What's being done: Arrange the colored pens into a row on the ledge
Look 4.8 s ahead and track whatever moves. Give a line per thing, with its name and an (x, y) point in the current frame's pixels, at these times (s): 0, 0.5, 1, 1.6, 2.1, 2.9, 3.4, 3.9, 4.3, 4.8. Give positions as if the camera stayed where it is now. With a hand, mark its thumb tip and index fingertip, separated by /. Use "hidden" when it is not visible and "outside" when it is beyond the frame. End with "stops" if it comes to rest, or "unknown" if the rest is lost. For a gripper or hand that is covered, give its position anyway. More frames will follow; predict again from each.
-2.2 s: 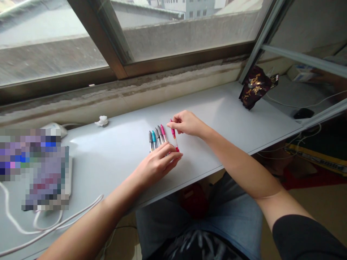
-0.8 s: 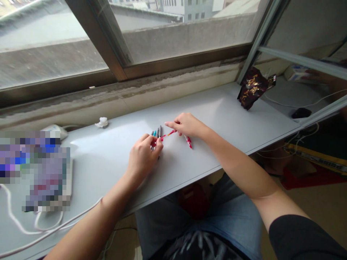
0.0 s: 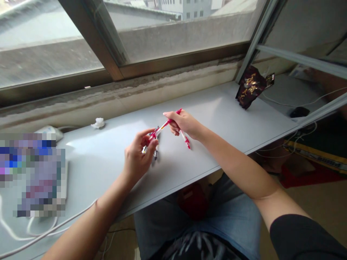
left hand: (156, 141)/(155, 132) (153, 142)/(157, 142) (150, 138)/(153, 146) (147, 137)/(152, 143) (156, 142)/(157, 145) (155, 142)/(156, 142) (155, 142)/(156, 143) (154, 141)/(156, 142) stops
right hand: (158, 112)/(177, 125) (155, 122)/(178, 129) (161, 128)/(169, 128) (168, 124)/(167, 118) (169, 122)/(168, 116) (172, 106)/(174, 103) (174, 105)/(174, 103) (172, 106)/(173, 105) (166, 118)/(166, 115) (163, 123)/(169, 121)

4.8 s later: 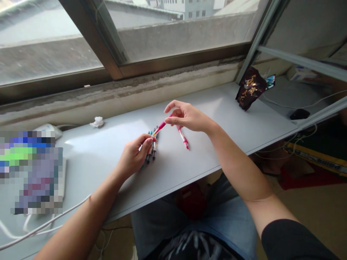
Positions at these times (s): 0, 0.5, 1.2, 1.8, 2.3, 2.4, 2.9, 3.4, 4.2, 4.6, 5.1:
pink pen: (158, 131) (158, 132) (164, 135) (167, 144) (167, 144) (167, 143) (167, 142) (165, 142) (174, 140) stops
left hand: (151, 139)/(155, 143) (153, 140)/(155, 144) (167, 156)/(169, 142) (174, 166)/(173, 159) (174, 165)/(171, 161) (173, 162)/(170, 161) (172, 161)/(170, 161) (173, 163)/(171, 161) (161, 148)/(152, 150) stops
right hand: (161, 124)/(168, 121) (164, 115)/(176, 127) (166, 115)/(175, 125) (162, 125)/(171, 132) (160, 132)/(169, 134) (160, 131)/(170, 134) (163, 129)/(170, 134) (160, 129)/(167, 134) (169, 125)/(175, 130) (171, 130)/(178, 127) (173, 133)/(173, 131)

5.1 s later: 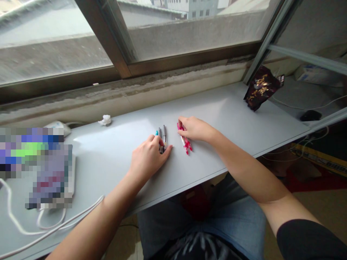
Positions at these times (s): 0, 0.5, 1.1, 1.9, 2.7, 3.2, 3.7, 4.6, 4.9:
gray pen: (165, 138) (168, 133) (171, 133) (166, 130) (163, 126) (168, 126) (163, 123) (169, 123) (171, 124)
left hand: (169, 146)/(161, 147) (165, 143)/(162, 144) (166, 143)/(167, 138) (162, 136)/(164, 137) (161, 138)/(163, 138) (162, 139)/(164, 137) stops
right hand: (180, 132)/(180, 130) (172, 129)/(178, 128) (168, 122)/(184, 129) (166, 127)/(177, 130) (176, 128)/(180, 122) (174, 130)/(178, 125) (177, 112)/(182, 108) (173, 121)/(189, 132) (173, 120)/(188, 132)

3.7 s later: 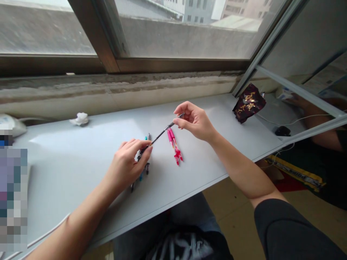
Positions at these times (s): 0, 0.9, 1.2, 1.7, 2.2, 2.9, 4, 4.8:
gray pen: (158, 137) (161, 141) (162, 141) (158, 143) (157, 148) (165, 150) (166, 151) (169, 152)
left hand: (151, 149)/(152, 149) (151, 150)/(154, 149) (150, 151)/(154, 149) (150, 150)/(153, 150) (156, 160)/(162, 146) (166, 171)/(168, 175) (169, 170)/(166, 171) (171, 173)/(168, 171)
right hand: (172, 122)/(176, 117) (166, 131)/(181, 143) (166, 130)/(180, 142) (169, 142)/(176, 145) (164, 133)/(181, 144) (162, 135)/(174, 141) (156, 135)/(172, 146) (153, 143)/(174, 149)

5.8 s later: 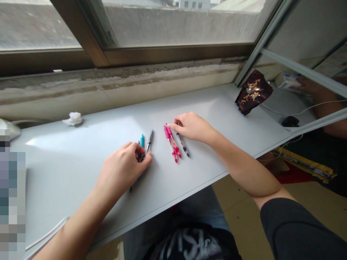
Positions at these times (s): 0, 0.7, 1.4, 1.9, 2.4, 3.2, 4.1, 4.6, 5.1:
gray pen: (148, 147) (159, 144) (155, 141) (151, 138) (152, 130) (150, 133) (150, 137) stops
left hand: (148, 153)/(142, 157) (158, 158)/(156, 147) (146, 149)/(151, 151) (144, 146)/(149, 148) (140, 145)/(143, 148) (146, 147)/(149, 145) (147, 148)/(151, 149) (146, 146)/(149, 143) (145, 147)/(148, 142)
right hand: (168, 125)/(176, 131) (150, 131)/(178, 141) (164, 134)/(171, 138) (163, 129)/(168, 128) (166, 110)/(176, 116) (175, 109)/(172, 111) (166, 126)/(168, 123) (162, 132)/(170, 134) (162, 130)/(174, 132)

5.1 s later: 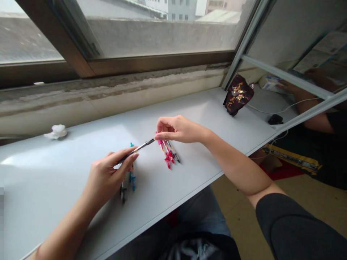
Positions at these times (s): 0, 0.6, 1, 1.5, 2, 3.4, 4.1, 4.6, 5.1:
gray pen: (140, 147) (144, 152) (137, 149) (143, 156) (153, 159) (153, 163) (153, 161) (153, 160) (178, 142)
left hand: (136, 156)/(140, 151) (141, 160)/(143, 154) (135, 158)/(139, 151) (144, 165)/(147, 146) (159, 185)/(156, 179) (161, 190)/(157, 182) (161, 184)/(157, 183) (160, 183)/(158, 184) (145, 166)/(130, 172)
right hand: (151, 138)/(165, 138) (152, 144)/(169, 148) (147, 138)/(162, 142) (147, 137)/(168, 143) (145, 143)/(160, 147) (144, 146)/(160, 151) (144, 147)/(159, 151) (141, 147)/(157, 151) (169, 129)/(177, 132)

